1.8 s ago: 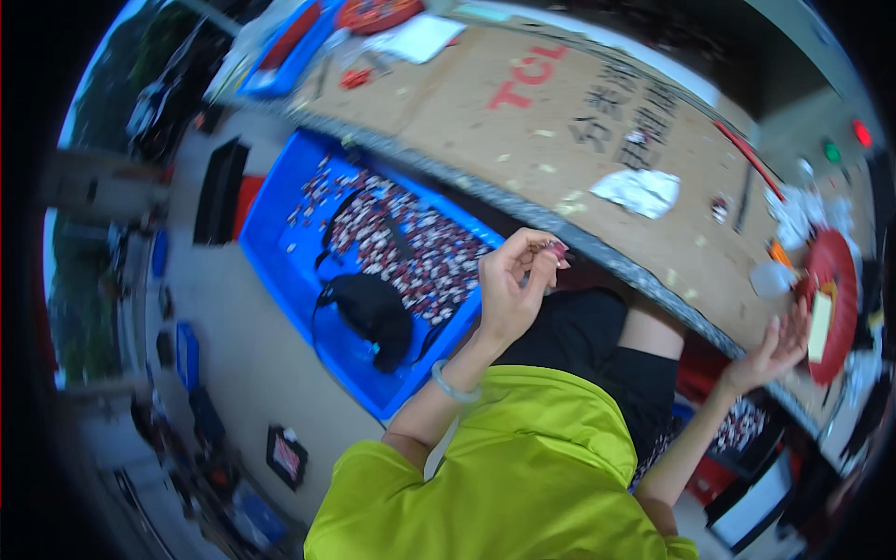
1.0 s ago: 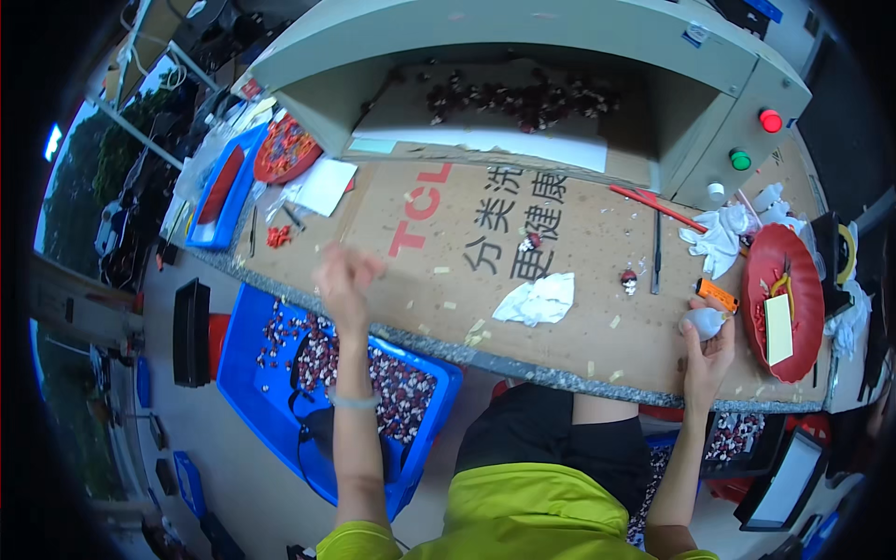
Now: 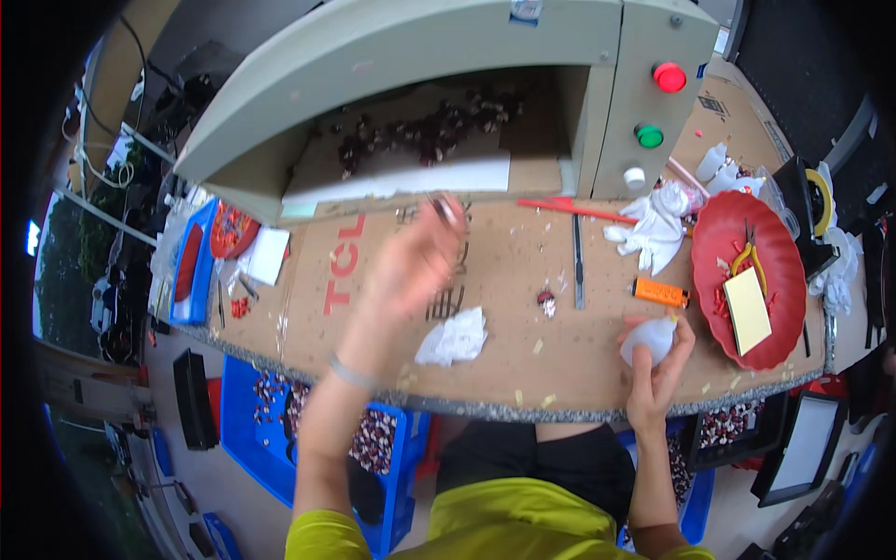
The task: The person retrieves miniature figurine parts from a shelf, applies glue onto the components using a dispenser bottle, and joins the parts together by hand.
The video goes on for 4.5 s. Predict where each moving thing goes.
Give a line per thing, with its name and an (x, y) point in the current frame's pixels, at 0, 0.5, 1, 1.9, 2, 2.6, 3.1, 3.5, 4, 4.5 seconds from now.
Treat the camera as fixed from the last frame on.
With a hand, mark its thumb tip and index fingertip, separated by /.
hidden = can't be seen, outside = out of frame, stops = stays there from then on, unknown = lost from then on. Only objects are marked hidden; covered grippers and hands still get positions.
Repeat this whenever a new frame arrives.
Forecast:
translucent glue bottle with yellow nozzle: (650, 340) (615, 367) (616, 363) (601, 374) (601, 374) (598, 376) (605, 372) (611, 369) (617, 365) (638, 329)
small maroon and white figurine: (445, 211) (539, 342) (534, 340) (529, 342) (529, 342) (529, 343) (529, 344) (528, 344) (527, 344) (533, 362)
left hand: (416, 205)/(441, 199) (540, 351)/(544, 326) (536, 349)/(542, 328) (532, 350)/(528, 328) (532, 350)/(528, 328) unknown
right hand: (640, 345)/(667, 310) (600, 377)/(628, 353) (598, 375)/(625, 348) (582, 386)/(604, 357) stops

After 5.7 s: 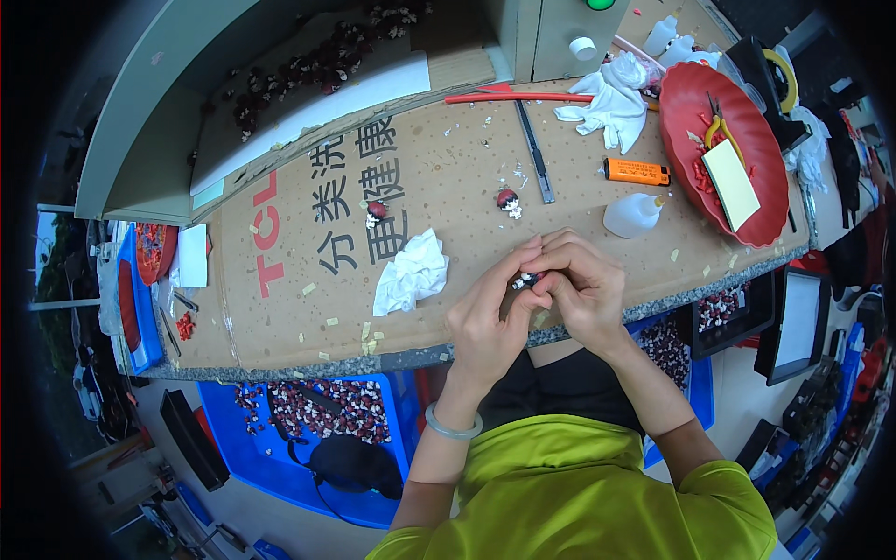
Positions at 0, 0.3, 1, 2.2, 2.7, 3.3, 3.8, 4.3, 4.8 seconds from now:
left hand: (545, 284)/(529, 248) (534, 283)/(523, 251) (525, 283)/(523, 252) (528, 283)/(521, 252) (540, 285)/(527, 247) (517, 286)/(524, 264) (524, 287)/(533, 280) (524, 291)/(530, 284) (535, 293)/(530, 264)
right hand: (543, 273)/(530, 264) (538, 278)/(526, 269) (535, 278)/(528, 270) (532, 279)/(529, 269) (524, 282)/(529, 266) (546, 290)/(521, 266) (538, 277)/(516, 257) (527, 281)/(513, 265) (529, 292)/(513, 284)

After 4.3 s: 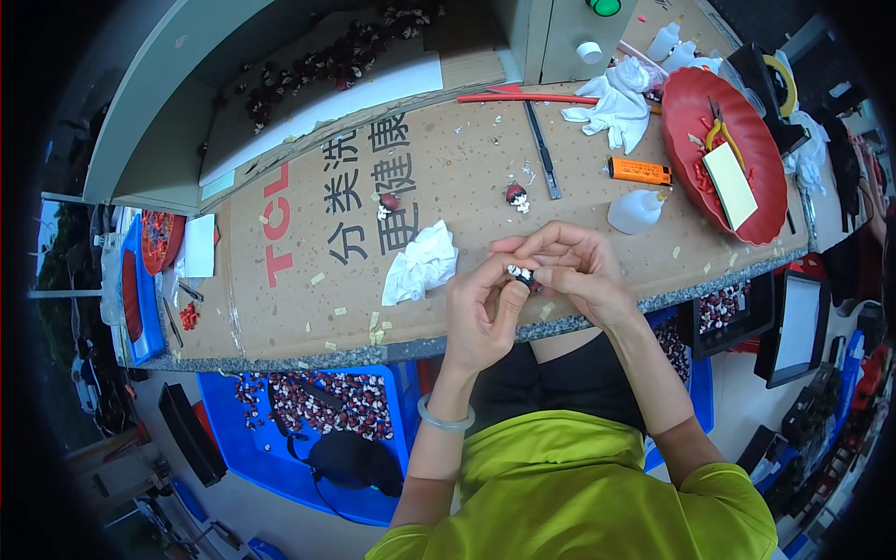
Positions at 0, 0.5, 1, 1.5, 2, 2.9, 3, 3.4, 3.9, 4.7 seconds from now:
translucent glue bottle with yellow nozzle: (636, 211) (636, 211) (636, 211) (635, 210) (603, 269) (670, 231) (679, 224) (670, 219) (662, 223) (626, 224)
small maroon and white figurine: (524, 276) (531, 275) (520, 264) (522, 262) (509, 258) hidden hidden hidden hidden hidden
left hand: (531, 281)/(537, 276) (541, 284)/(536, 256) (538, 276)/(524, 247) (532, 271)/(525, 245) (513, 259)/(517, 238) (297, 405)/(314, 412) (278, 428)/(298, 426) (241, 279)/(246, 287) (356, 15)/(347, 6) (497, 258)/(501, 219)
right hand: (534, 272)/(521, 256) (537, 282)/(520, 274) (542, 267)/(536, 246) (624, 224)/(650, 184) (580, 288)/(611, 249) (655, 227)/(656, 192) (661, 224)/(661, 192) (650, 207)/(656, 200) (630, 218)/(638, 210) (621, 236)/(624, 205)

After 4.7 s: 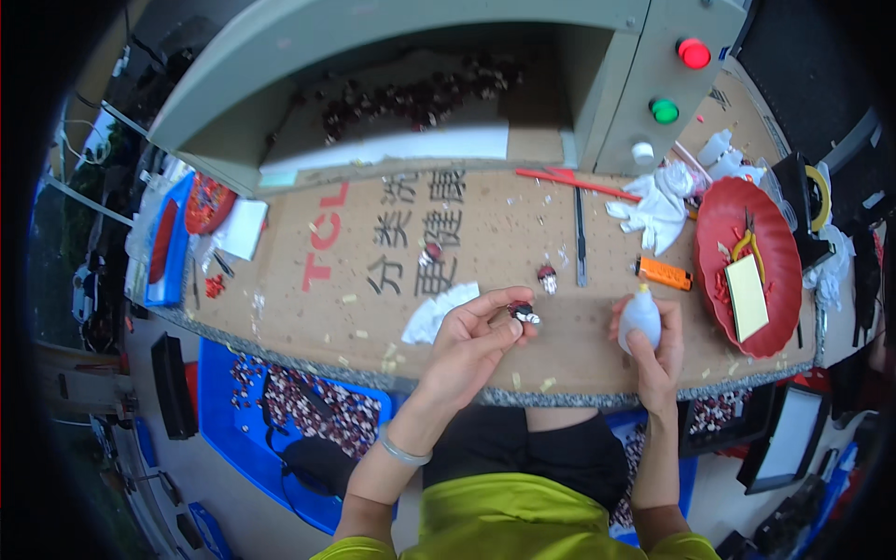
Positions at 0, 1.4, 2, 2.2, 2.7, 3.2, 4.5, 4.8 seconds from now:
translucent glue bottle with yellow nozzle: (640, 319) (607, 359) (603, 363) (602, 364) (603, 366) (602, 364) (646, 313) (646, 313)
small maroon and white figurine: (524, 312) (536, 316) (536, 316) (536, 316) (537, 317) (537, 317) (543, 373) (559, 336)
left hand: (518, 326)/(530, 292) (539, 326)/(539, 298) (536, 324)/(540, 298) (537, 324)/(541, 298) (537, 324)/(541, 300) (538, 325)/(542, 301) (536, 366)/(553, 307) (563, 370)/(552, 296)
right hand: (632, 329)/(642, 301) (587, 368)/(614, 337) (583, 369)/(610, 339) (584, 369)/(611, 339) (582, 371)/(611, 340) (581, 370)/(610, 339) (543, 386)/(537, 347) (557, 351)/(564, 325)

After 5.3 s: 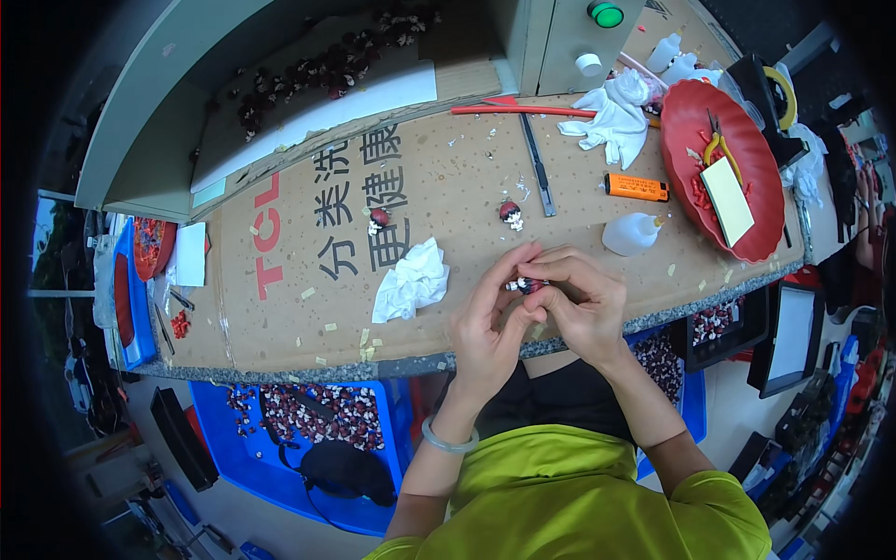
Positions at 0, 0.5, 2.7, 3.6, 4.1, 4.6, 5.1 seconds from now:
left hand: (537, 296)/(524, 246) (518, 304)/(519, 267) (523, 305)/(522, 270) stops

